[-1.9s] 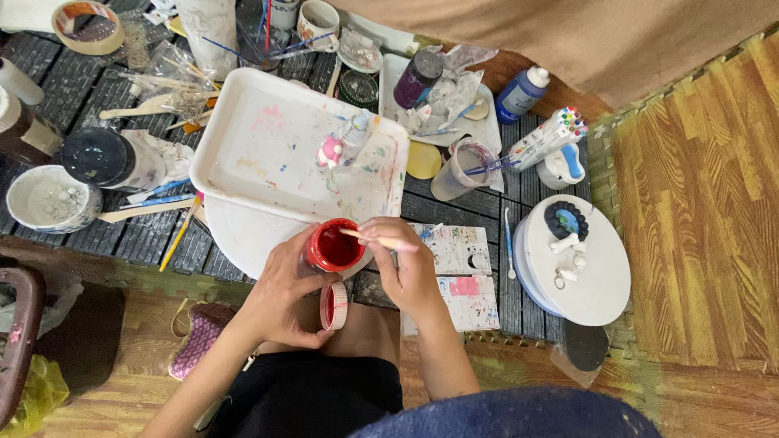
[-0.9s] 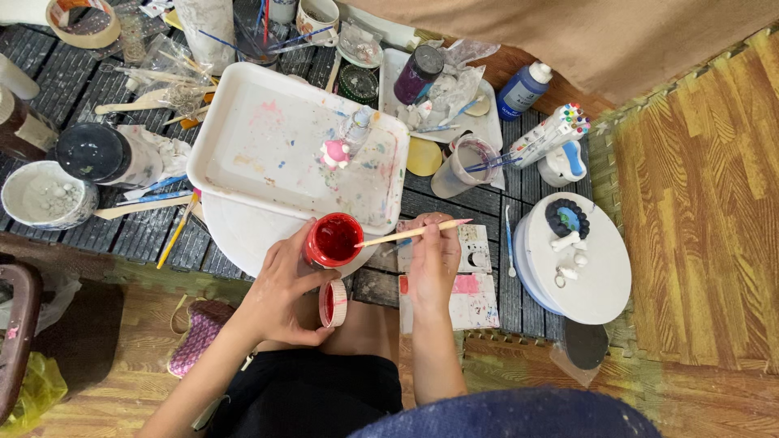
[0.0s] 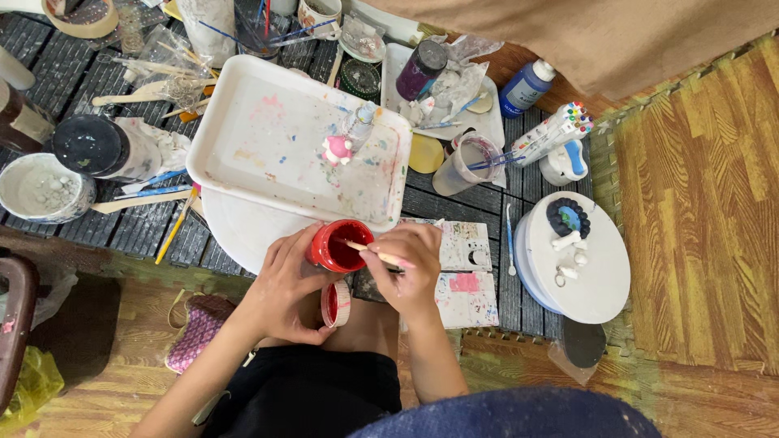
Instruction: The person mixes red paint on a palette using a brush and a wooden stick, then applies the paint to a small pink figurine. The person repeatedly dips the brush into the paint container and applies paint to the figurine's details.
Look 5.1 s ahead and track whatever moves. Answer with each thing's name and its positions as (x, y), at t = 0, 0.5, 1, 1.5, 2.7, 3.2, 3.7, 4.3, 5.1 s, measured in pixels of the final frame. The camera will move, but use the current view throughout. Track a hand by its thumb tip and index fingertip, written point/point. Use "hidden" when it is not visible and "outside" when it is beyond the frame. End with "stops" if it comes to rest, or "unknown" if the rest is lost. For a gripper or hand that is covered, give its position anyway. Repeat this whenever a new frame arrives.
red paint jar: (341, 247) (335, 240) (355, 221) (355, 221) (355, 221) (355, 221) (333, 245) (333, 249) (310, 287)
white jar lid: (336, 304) (333, 301) (293, 276) (279, 268) (266, 255) (293, 235) (342, 230) (341, 238) (325, 268)
wooden stick with pink tip: (380, 254) (411, 242) (459, 277) (428, 305) (430, 304) (434, 308) (463, 260) (378, 209) (373, 231)
left hand: (330, 325)/(340, 275) (327, 323)/(336, 271) (316, 296)/(277, 252) (310, 292)/(252, 243) (296, 269)/(240, 237) (320, 261)/(269, 209) (355, 263)/(329, 204) (347, 260)/(330, 213) (329, 317)/(322, 253)
right hand: (363, 247)/(374, 246) (430, 234)/(430, 236) (482, 278)/(474, 278) (432, 310)/(432, 307) (430, 305)/(429, 302) (437, 306)/(431, 303) (445, 282)/(444, 275) (325, 266)/(361, 239) (328, 297)/(362, 254)

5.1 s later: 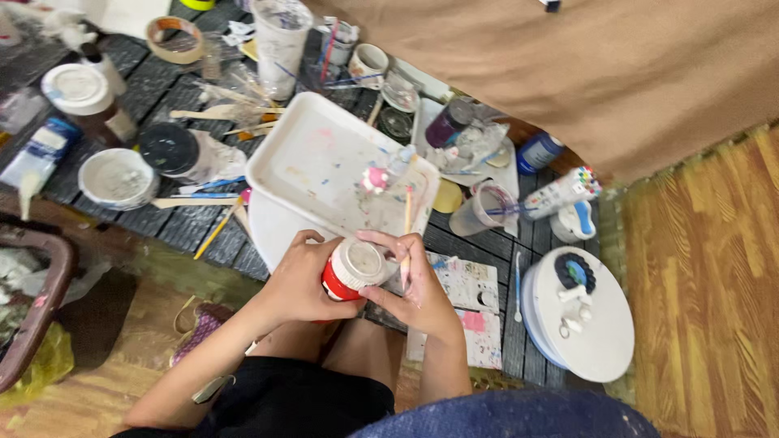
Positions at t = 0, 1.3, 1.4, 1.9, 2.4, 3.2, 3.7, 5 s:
red paint jar: (344, 277) (197, 240) (193, 237) (189, 212) (200, 197) (227, 190) stops
white jar lid: (362, 262) (183, 227) (180, 225) (175, 192) (191, 175) (201, 177) stops
wooden stick with pink tip: (407, 236) (247, 179) (236, 173) (231, 170) (275, 153) (413, 201) (440, 209) (465, 280)
thin red paintbrush: (330, 51) (330, 51) (330, 51) (330, 51) (330, 51) (336, 44) (329, 36) (293, 102)
large paint-stained white tray: (342, 172) (342, 172) (342, 172) (342, 172) (342, 172) (367, 225) (359, 237) (389, 182)
left hand: (356, 309)/(356, 252) (211, 245)/(177, 210) (212, 237)/(179, 208) (218, 210)/(168, 183) (232, 191)/(178, 169) (341, 71)/(341, 68) (326, 63)/(325, 65) (295, 112)/(280, 115)
right hand: (359, 288)/(394, 255) (175, 256)/(214, 211) (170, 258)/(204, 208) (174, 227)/(200, 167) (254, 191)/(247, 161) (390, 222)/(381, 210) (415, 215)/(410, 205) (439, 275)/(440, 270)

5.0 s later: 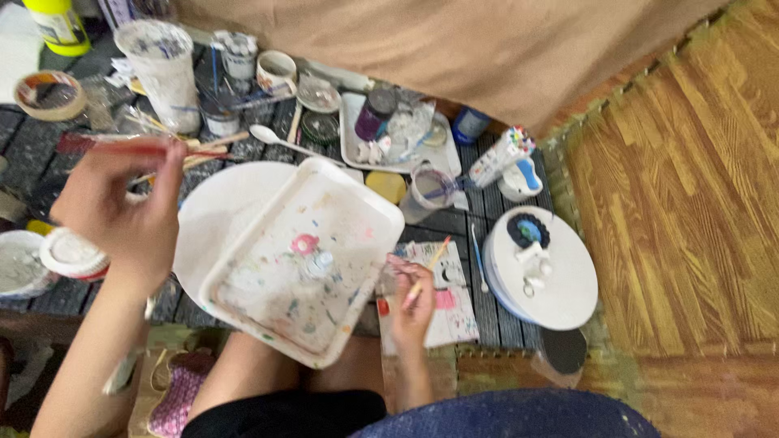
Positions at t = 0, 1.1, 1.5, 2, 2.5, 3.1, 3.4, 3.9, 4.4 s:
wooden stick with pink tip: (426, 273) (449, 302) (444, 307) (437, 296) (482, 303) (468, 302) (456, 298) (443, 292) (394, 285)
thin red paintbrush: (152, 150) (364, 278) (415, 300) (393, 287) (448, 288) (434, 293) (429, 286) (415, 284) (368, 290)
large paint-stained white tray: (303, 259) (303, 259) (303, 259) (303, 259) (323, 200) (292, 198) (282, 179) stops
left hand: (175, 153)/(156, 161) (365, 287)/(347, 291) (412, 316)/(399, 310) (395, 299)/(382, 291) (314, 301)/(307, 274) (309, 294)/(319, 283) (355, 272)/(352, 259) (383, 288)/(386, 275) (380, 279)/(382, 277)
right hand: (399, 274)/(399, 269) (429, 307)/(432, 301) (401, 320)/(419, 298) (397, 299)/(410, 291) (442, 302)/(460, 300) (426, 304)/(442, 300) (418, 303)/(434, 297) (406, 303)/(421, 295) (367, 318)/(376, 306)

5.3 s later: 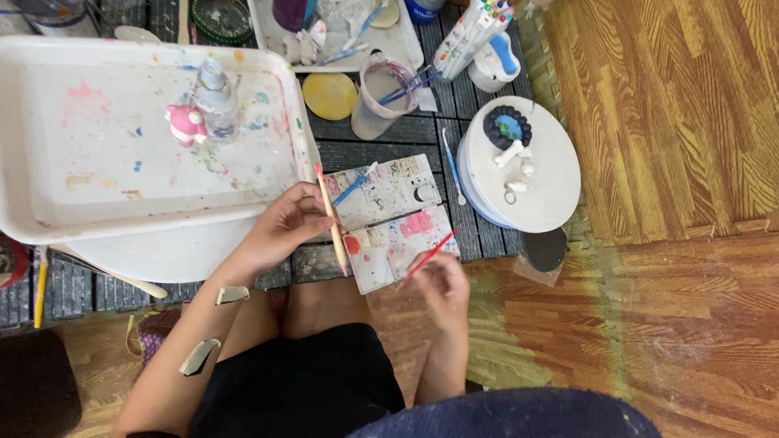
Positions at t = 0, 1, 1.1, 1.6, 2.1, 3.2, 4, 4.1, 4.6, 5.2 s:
wooden stick with pink tip: (331, 219) (333, 258) (334, 258) (333, 259) (334, 259) (331, 262) stops
thin red paintbrush: (426, 259) (410, 269) (410, 270) (421, 266) (416, 266) (420, 270) (410, 284) (403, 283) (404, 284) (420, 282)
left hand: (326, 223)/(331, 204) (332, 252)/(340, 241) (333, 254)/(340, 242) (334, 257)/(339, 243) (332, 259)/(340, 245) stops
right hand: (411, 273)/(416, 257) (401, 264)/(409, 262) (400, 263)/(408, 261) (412, 261)/(421, 260) (406, 262)/(416, 259) (410, 266)/(422, 266) (402, 280)/(412, 279) (397, 280)/(408, 279) (399, 284)/(410, 281) (410, 276)/(419, 275)

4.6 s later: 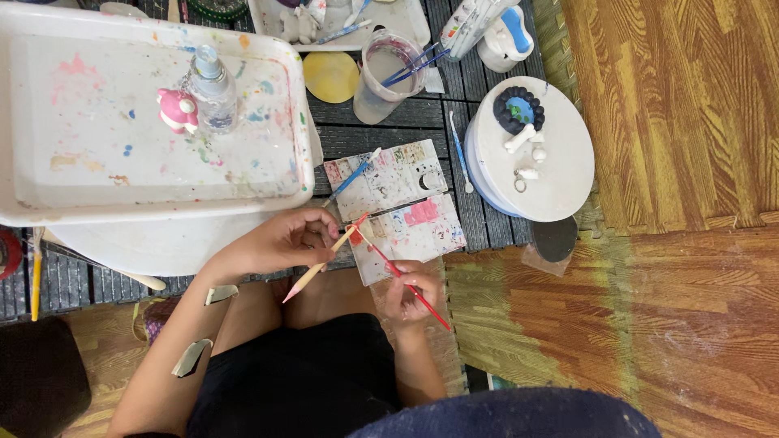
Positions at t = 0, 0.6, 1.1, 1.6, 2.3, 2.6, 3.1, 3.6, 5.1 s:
thin red paintbrush: (404, 277) (420, 275) (405, 261) (402, 271) (405, 268) (406, 267) (402, 262) (412, 257) (406, 262)
right hand: (399, 276)/(410, 274) (410, 269)/(420, 268) (399, 257)/(398, 252) (394, 261)/(390, 257) (397, 258)/(392, 255) (397, 256)/(394, 252) (396, 254)/(391, 253) (402, 250)/(395, 251) (396, 256)/(393, 254)

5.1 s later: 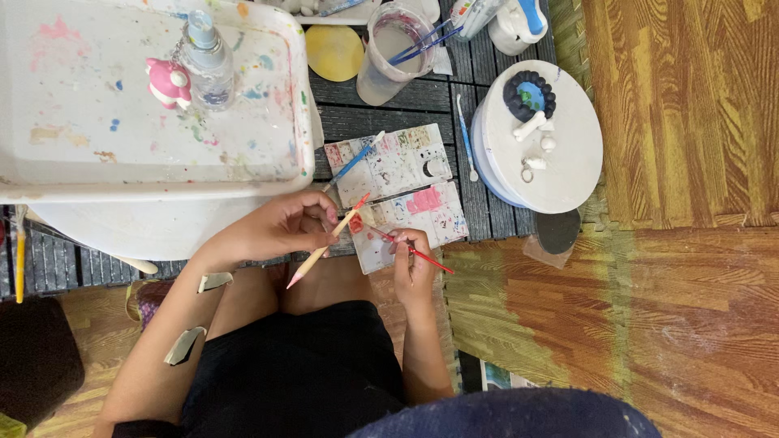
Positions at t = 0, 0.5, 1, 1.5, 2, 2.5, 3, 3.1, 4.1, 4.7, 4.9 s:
thin red paintbrush: (410, 249) (413, 251) (406, 249) (406, 247) (414, 245) (415, 243) (406, 252) (408, 251) (410, 257) (418, 256) (431, 259)
right hand: (400, 242)/(397, 240) (403, 241)/(399, 239) (397, 240)/(394, 237) (396, 237)/(392, 235) (401, 235)/(396, 233) (401, 235)/(400, 231) (398, 240)/(393, 237) (400, 239)/(393, 236) (395, 250)/(399, 244) (402, 250)/(402, 248) (422, 254)/(432, 254)

